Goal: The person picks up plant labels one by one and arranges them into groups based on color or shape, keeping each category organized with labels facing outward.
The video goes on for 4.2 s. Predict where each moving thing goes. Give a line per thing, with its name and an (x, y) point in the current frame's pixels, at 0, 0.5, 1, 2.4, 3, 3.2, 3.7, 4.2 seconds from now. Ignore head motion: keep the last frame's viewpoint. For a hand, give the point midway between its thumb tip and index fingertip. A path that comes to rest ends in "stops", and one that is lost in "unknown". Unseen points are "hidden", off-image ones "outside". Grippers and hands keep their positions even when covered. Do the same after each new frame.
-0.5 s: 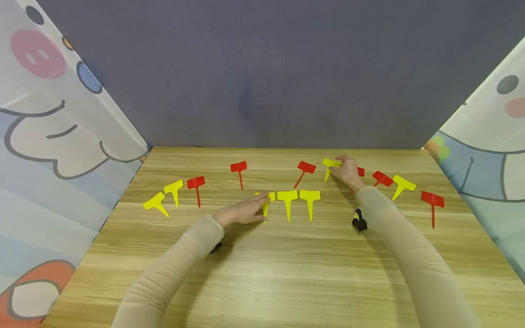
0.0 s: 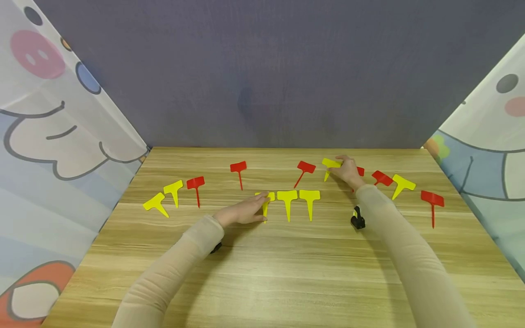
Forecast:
yellow T-shaped plant label: (330, 166) (330, 166) (329, 166) (329, 167) (330, 172) (329, 174) (330, 182) (331, 189)
right hand: (335, 163) (334, 164) (334, 165) (338, 164) (340, 168) (340, 170) (340, 177) (339, 183)

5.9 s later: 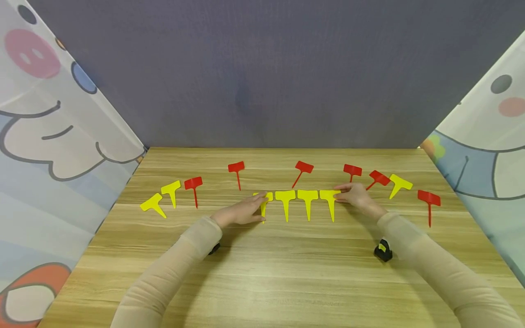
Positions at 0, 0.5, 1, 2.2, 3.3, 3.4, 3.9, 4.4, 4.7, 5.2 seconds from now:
right hand: (337, 194) (334, 196) (334, 197) (362, 187) (396, 182) (398, 181) (403, 181) stops

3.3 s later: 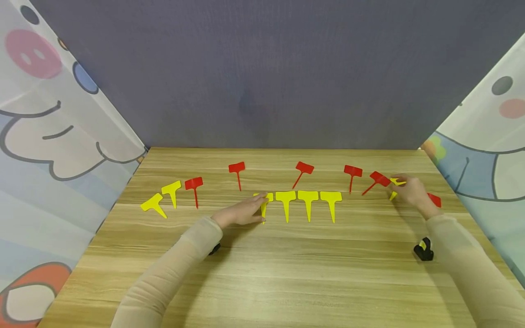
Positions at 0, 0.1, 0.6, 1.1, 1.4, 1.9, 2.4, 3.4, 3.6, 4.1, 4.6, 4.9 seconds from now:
yellow T-shaped plant label: (399, 185) (399, 185) (399, 184) (398, 184) (398, 184) (398, 184) (398, 183) (402, 180) (400, 179) (384, 181) (370, 188) (365, 191)
right hand: (397, 183) (398, 182) (404, 182) (406, 181) (406, 181) (404, 184) (405, 183) (415, 177) (409, 174) (391, 178) (378, 182) (370, 185)

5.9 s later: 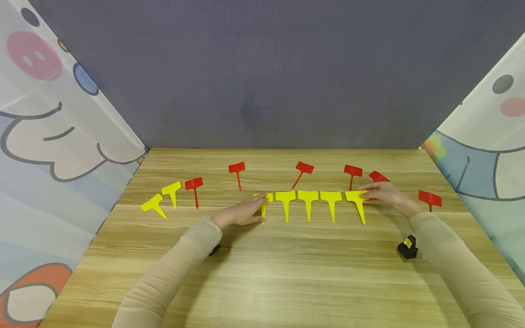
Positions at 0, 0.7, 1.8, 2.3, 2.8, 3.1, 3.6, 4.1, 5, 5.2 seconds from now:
right hand: (364, 194) (361, 197) (360, 199) (362, 202) (363, 212) (361, 215) stops

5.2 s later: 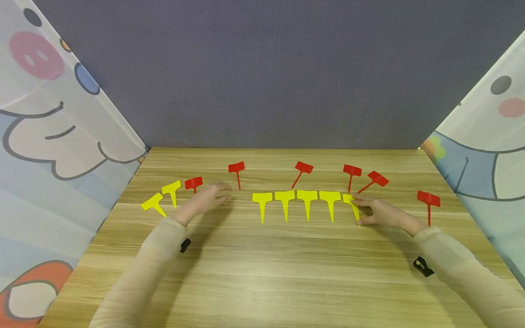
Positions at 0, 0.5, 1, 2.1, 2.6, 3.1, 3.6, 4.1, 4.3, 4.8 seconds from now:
left hand: (229, 196) (207, 193) (182, 190) (172, 187) stops

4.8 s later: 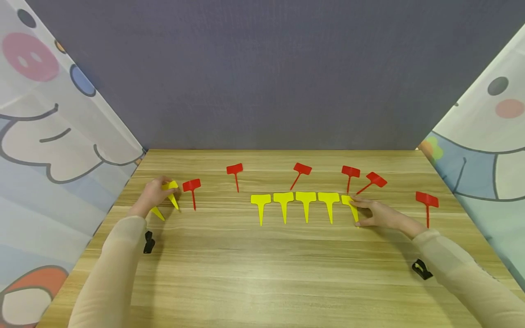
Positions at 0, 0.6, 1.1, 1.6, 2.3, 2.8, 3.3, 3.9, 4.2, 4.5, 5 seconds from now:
yellow T-shaped plant label: (171, 190) (184, 187) (202, 189) (217, 190) (231, 195) (236, 198) (239, 201) stops
left hand: (168, 187) (184, 184) (203, 186) (220, 188) (235, 195) (241, 198) (245, 200) (246, 201) (246, 202) (245, 202) (234, 199)

